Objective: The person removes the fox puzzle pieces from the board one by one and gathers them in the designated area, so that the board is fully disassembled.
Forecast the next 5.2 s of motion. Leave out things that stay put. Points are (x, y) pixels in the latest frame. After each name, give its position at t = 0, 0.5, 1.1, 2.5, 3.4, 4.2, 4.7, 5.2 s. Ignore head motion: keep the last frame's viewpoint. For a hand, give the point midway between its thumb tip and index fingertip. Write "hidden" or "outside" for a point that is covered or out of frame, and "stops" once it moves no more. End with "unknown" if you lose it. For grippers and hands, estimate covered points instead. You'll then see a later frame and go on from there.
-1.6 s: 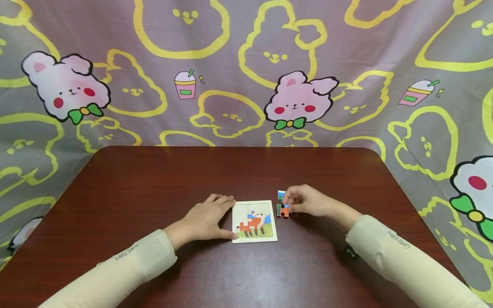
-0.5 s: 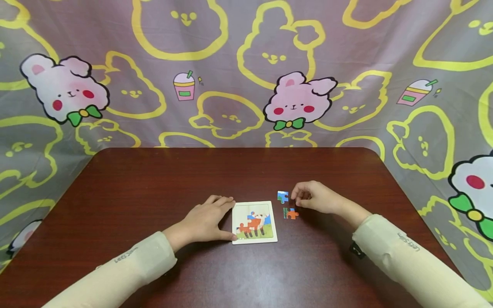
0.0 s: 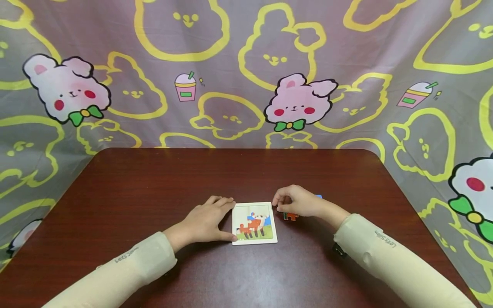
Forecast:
puzzle piece with orange body and blue sky: (254, 222) (254, 222) (254, 222) (255, 220) (266, 220) (286, 218) (301, 217) (306, 216)
right hand: (276, 209) (255, 216) (253, 218) (254, 214) (267, 213) (287, 210) (301, 209) (306, 209)

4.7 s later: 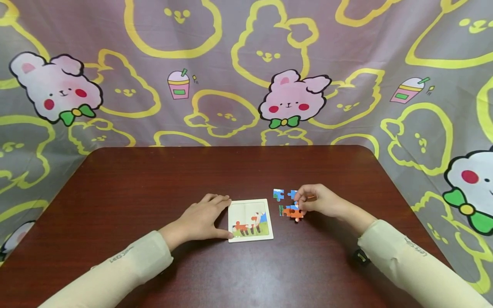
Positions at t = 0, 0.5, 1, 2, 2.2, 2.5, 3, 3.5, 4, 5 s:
right hand: (296, 205) (301, 206) (306, 203) (264, 211) (260, 215) (258, 220) (258, 220) (257, 217) (257, 215) (269, 212)

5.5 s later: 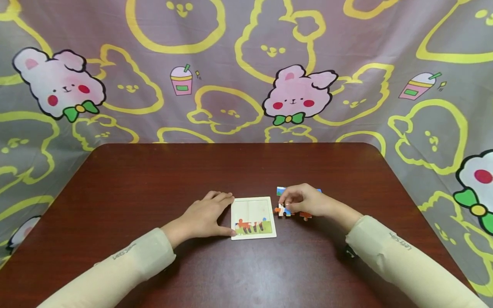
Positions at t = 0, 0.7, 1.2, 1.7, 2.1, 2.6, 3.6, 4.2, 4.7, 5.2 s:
puzzle piece with white fox face and blue sky: (283, 210) (303, 206) (318, 208) (324, 211) stops
right hand: (284, 207) (303, 203) (317, 204) (322, 207) (324, 206) (327, 201) (257, 214) (243, 223) stops

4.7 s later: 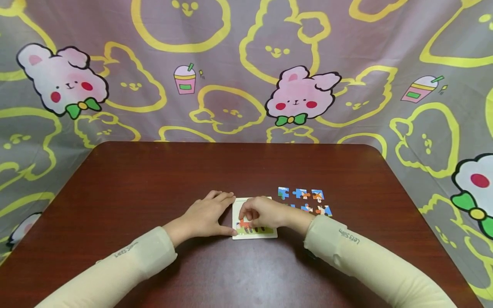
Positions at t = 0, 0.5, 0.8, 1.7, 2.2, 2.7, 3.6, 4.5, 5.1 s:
corner puzzle piece with orange patch and grass: (243, 228) (244, 226) (243, 226) (249, 223) (263, 221) (277, 218) (289, 224) (291, 232) (291, 232)
right hand: (246, 224) (244, 223) (244, 223) (249, 217) (263, 213) (277, 212) (289, 219) (291, 216) (267, 218)

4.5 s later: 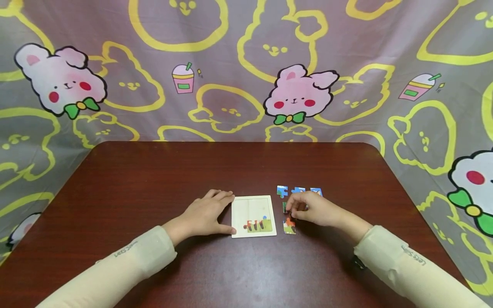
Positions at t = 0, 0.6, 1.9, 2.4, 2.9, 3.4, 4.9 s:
puzzle piece with dark fox legs on grass: (253, 226) (253, 226) (252, 226) (252, 227) (251, 228) (253, 229) (289, 220)
right hand: (290, 215) (266, 217) (258, 225) (256, 224) (254, 224) (256, 224) (293, 216)

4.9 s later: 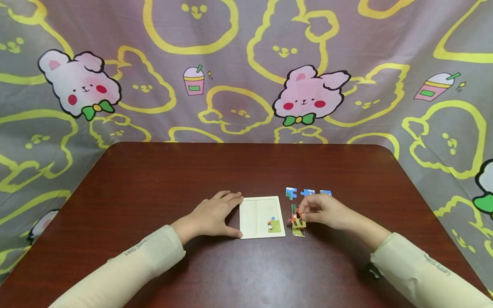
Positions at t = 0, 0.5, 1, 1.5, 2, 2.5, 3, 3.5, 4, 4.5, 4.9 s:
puzzle piece with dark fox legs on grass: (297, 222) (310, 224) (319, 230) (321, 232) stops
right hand: (302, 218) (314, 221) (323, 227) (323, 230) (322, 220) (296, 218) (277, 224) (275, 225) stops

